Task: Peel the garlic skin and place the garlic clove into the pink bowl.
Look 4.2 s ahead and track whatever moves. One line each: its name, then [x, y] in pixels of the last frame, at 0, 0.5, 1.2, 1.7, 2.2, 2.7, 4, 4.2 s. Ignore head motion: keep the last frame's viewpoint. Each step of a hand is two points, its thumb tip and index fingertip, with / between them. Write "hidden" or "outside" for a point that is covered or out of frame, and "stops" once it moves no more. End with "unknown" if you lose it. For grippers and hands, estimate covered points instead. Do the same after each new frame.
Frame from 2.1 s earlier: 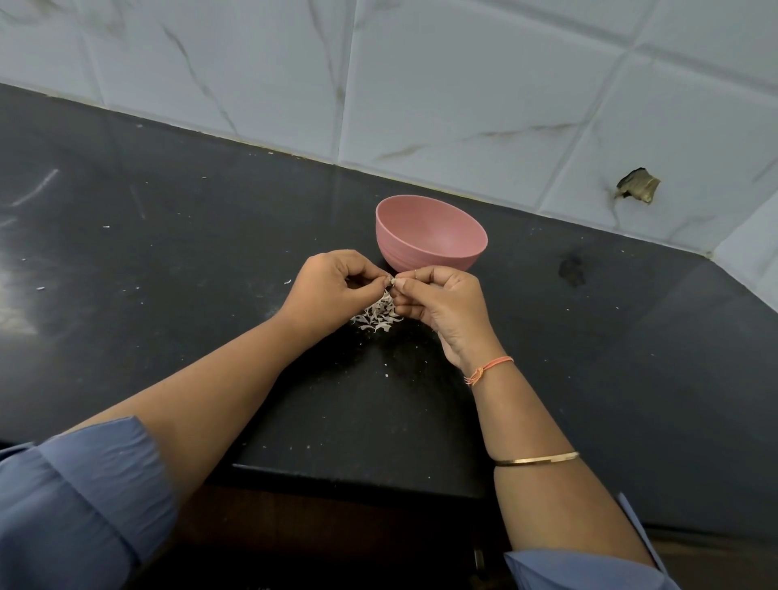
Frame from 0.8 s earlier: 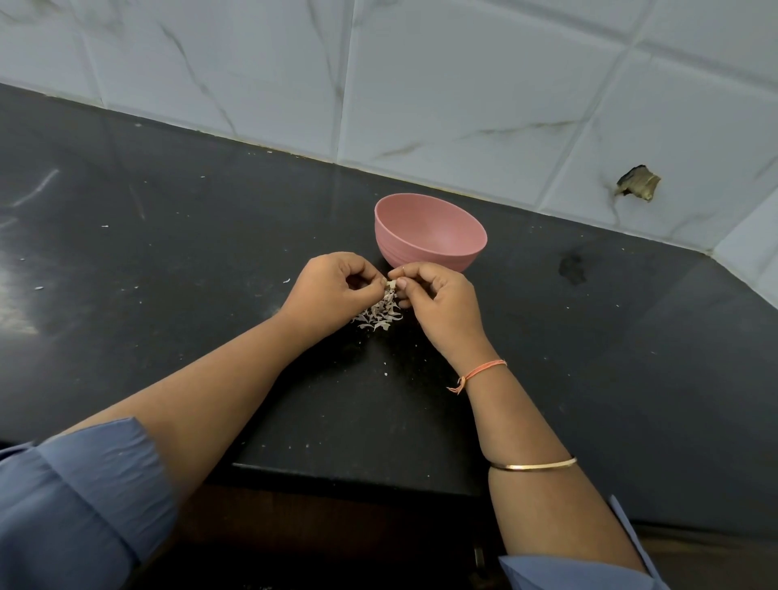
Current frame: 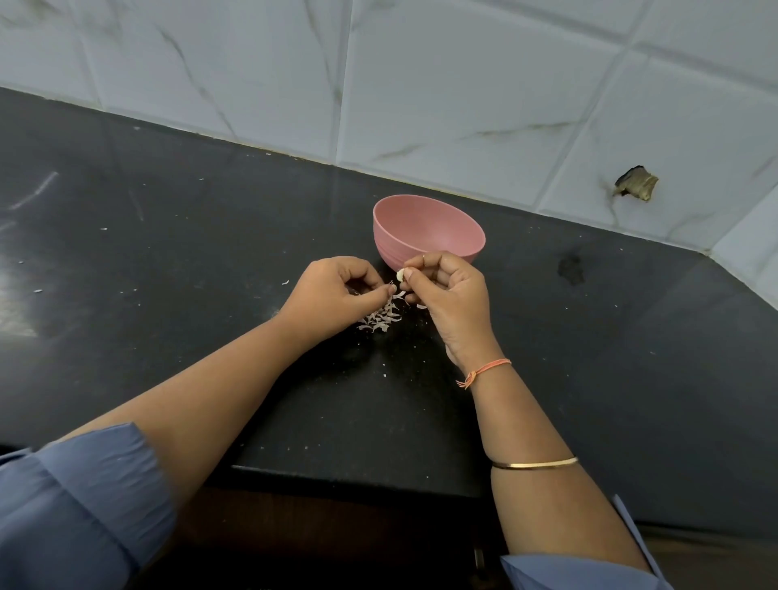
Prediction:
garlic clove: [401, 275] [392, 277] stops
left hand: [390, 289]/[386, 297] [391, 282]/[390, 279] [386, 283]/[390, 274] [384, 281]/[393, 280] [380, 287]/[388, 289] [380, 284]/[386, 287] [386, 279]/[390, 279] [385, 278]/[389, 278]
right hand: [408, 274]/[405, 268] [398, 276]/[397, 273] [400, 276]/[399, 272] [394, 280]/[391, 277] [396, 284]/[390, 282] [391, 283]/[385, 282] [390, 285]/[388, 274] [389, 287]/[388, 276]

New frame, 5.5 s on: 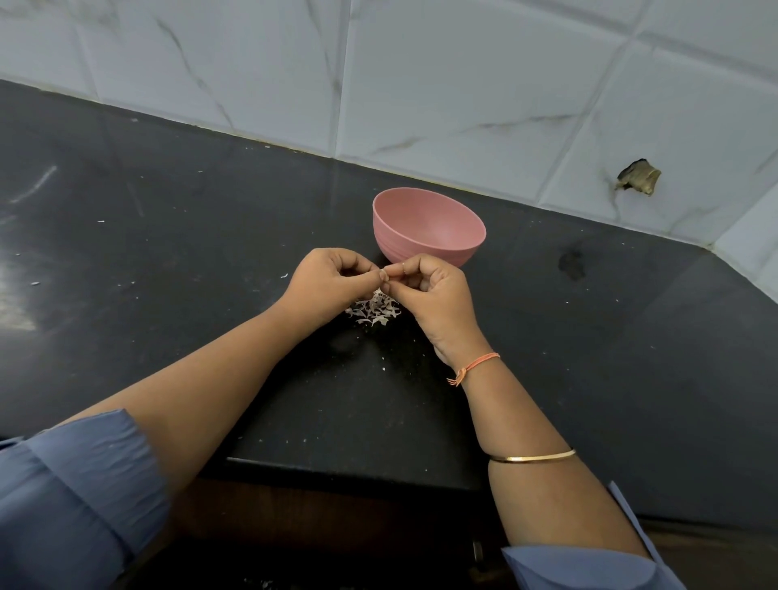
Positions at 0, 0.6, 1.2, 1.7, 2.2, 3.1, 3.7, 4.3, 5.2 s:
right hand: [380, 285]/[382, 276] [379, 284]/[384, 273] [390, 278]/[395, 264] [392, 274]/[388, 267] [390, 279]/[387, 276] [390, 275]/[390, 269] [394, 275]/[394, 266] [392, 277]/[386, 267] [388, 275]/[384, 258]

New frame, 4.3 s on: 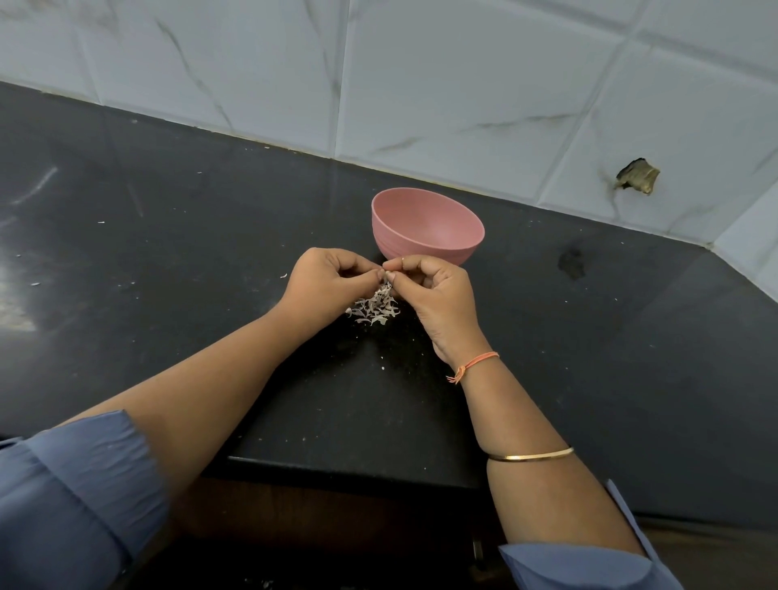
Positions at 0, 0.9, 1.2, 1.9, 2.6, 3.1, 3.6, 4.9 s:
garlic clove: [387, 274] [379, 268] [379, 272] [380, 274] [383, 275] [382, 272] [387, 270] [400, 261]
left hand: [381, 273]/[385, 276] [378, 265]/[381, 271] [375, 270]/[378, 275] [378, 271]/[385, 275] [377, 277]/[386, 277] [377, 276]/[385, 276] [377, 275]/[385, 277] [376, 253]/[365, 275]
right hand: [391, 276]/[385, 267] [387, 274]/[383, 257] [383, 275]/[380, 262] [389, 277]/[386, 247] [389, 278]/[392, 257] [391, 274]/[385, 268] [398, 275]/[386, 268] [399, 262]/[398, 264]

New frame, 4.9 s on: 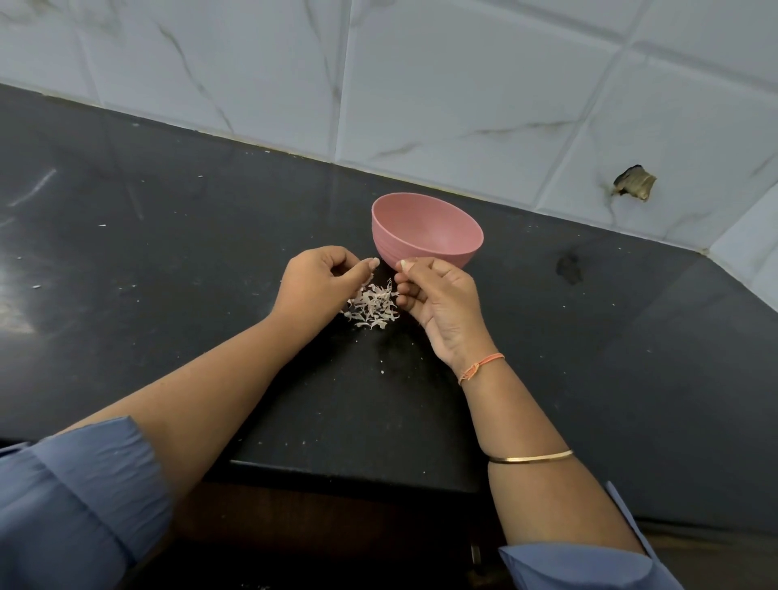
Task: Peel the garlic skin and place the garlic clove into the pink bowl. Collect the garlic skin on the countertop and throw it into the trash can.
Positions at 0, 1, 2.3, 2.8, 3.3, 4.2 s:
left hand: [376, 258]/[365, 280] [350, 267]/[364, 262] [311, 257]/[330, 236] [319, 249]/[335, 239] [323, 251]/[338, 244] [354, 244]/[362, 248]
right hand: [399, 267]/[398, 269] [397, 264]/[386, 257] [411, 276]/[384, 271] [377, 299]/[362, 294] [380, 287]/[375, 288] [383, 292]/[378, 276]

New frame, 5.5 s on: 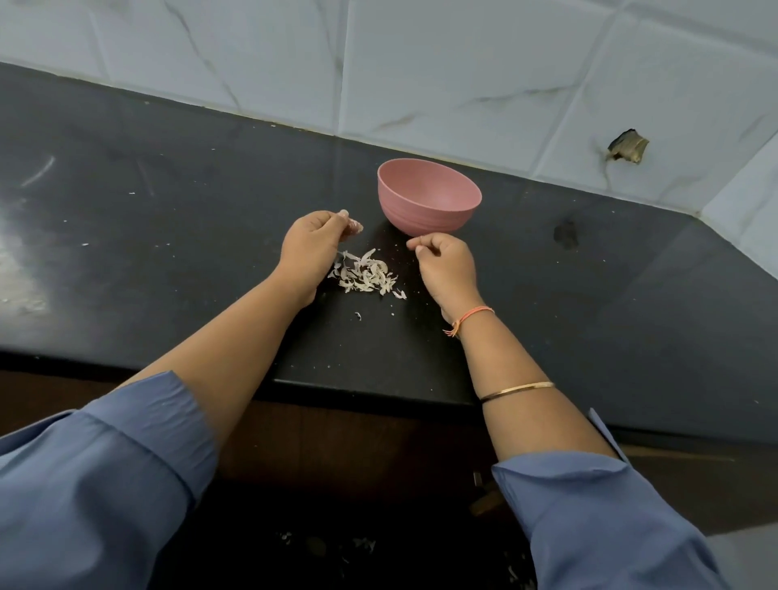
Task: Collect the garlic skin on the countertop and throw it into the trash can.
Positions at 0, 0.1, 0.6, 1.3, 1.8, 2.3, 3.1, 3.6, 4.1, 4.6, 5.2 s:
left hand: [344, 210]/[360, 225] [351, 215]/[368, 227] [332, 211]/[353, 223] [334, 228]/[327, 253] [315, 221]/[329, 222] [327, 201]/[340, 205] [310, 222]/[329, 226] [340, 216]/[358, 224] [305, 247]/[318, 230] [335, 237]/[345, 225] [273, 226]/[307, 216]
right hand: [423, 250]/[405, 244] [407, 247]/[387, 238] [440, 246]/[421, 237] [380, 245]/[373, 237] [402, 240]/[392, 252] [412, 234]/[398, 242] [376, 249]/[363, 250] [417, 237]/[404, 247] [395, 226]/[377, 224] [355, 255]/[333, 258] [331, 300]/[351, 270]

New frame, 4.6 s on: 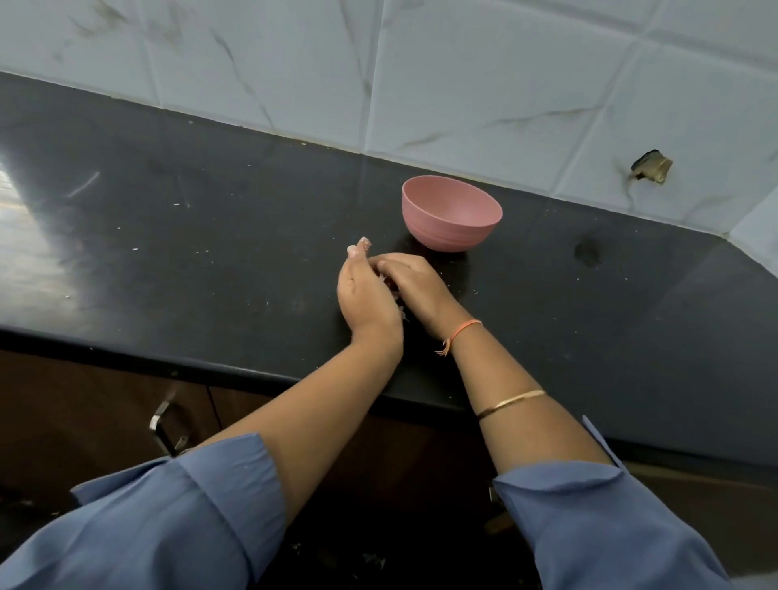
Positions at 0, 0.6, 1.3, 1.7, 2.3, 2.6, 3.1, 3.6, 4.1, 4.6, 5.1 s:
pile of garlic skins: [394, 296] [380, 296] [401, 261] [383, 276] [378, 273] [376, 276] [376, 274] [377, 276] [424, 297] [442, 320] [412, 312]
small flake of garlic skin: hidden hidden hidden hidden hidden [505, 394] [505, 394] [505, 394] [505, 394] [500, 395] [442, 279]
left hand: [362, 248]/[371, 238] [304, 237]/[336, 229] [339, 242]/[363, 233] [377, 260]/[393, 240] [367, 257]/[388, 243] [368, 257]/[390, 238] [370, 257]/[391, 235] [369, 258]/[391, 237] [419, 278]/[443, 262] [435, 295]/[463, 280] [407, 288]/[429, 272]
right hand: [379, 266]/[357, 269] [355, 308]/[374, 281] [382, 242]/[389, 249] [365, 254]/[372, 264] [387, 239]/[382, 241] [354, 237]/[371, 250] [391, 240]/[383, 242] [396, 244]/[386, 248] [491, 332]/[487, 333] [502, 399]/[496, 392] [439, 291]/[444, 290]

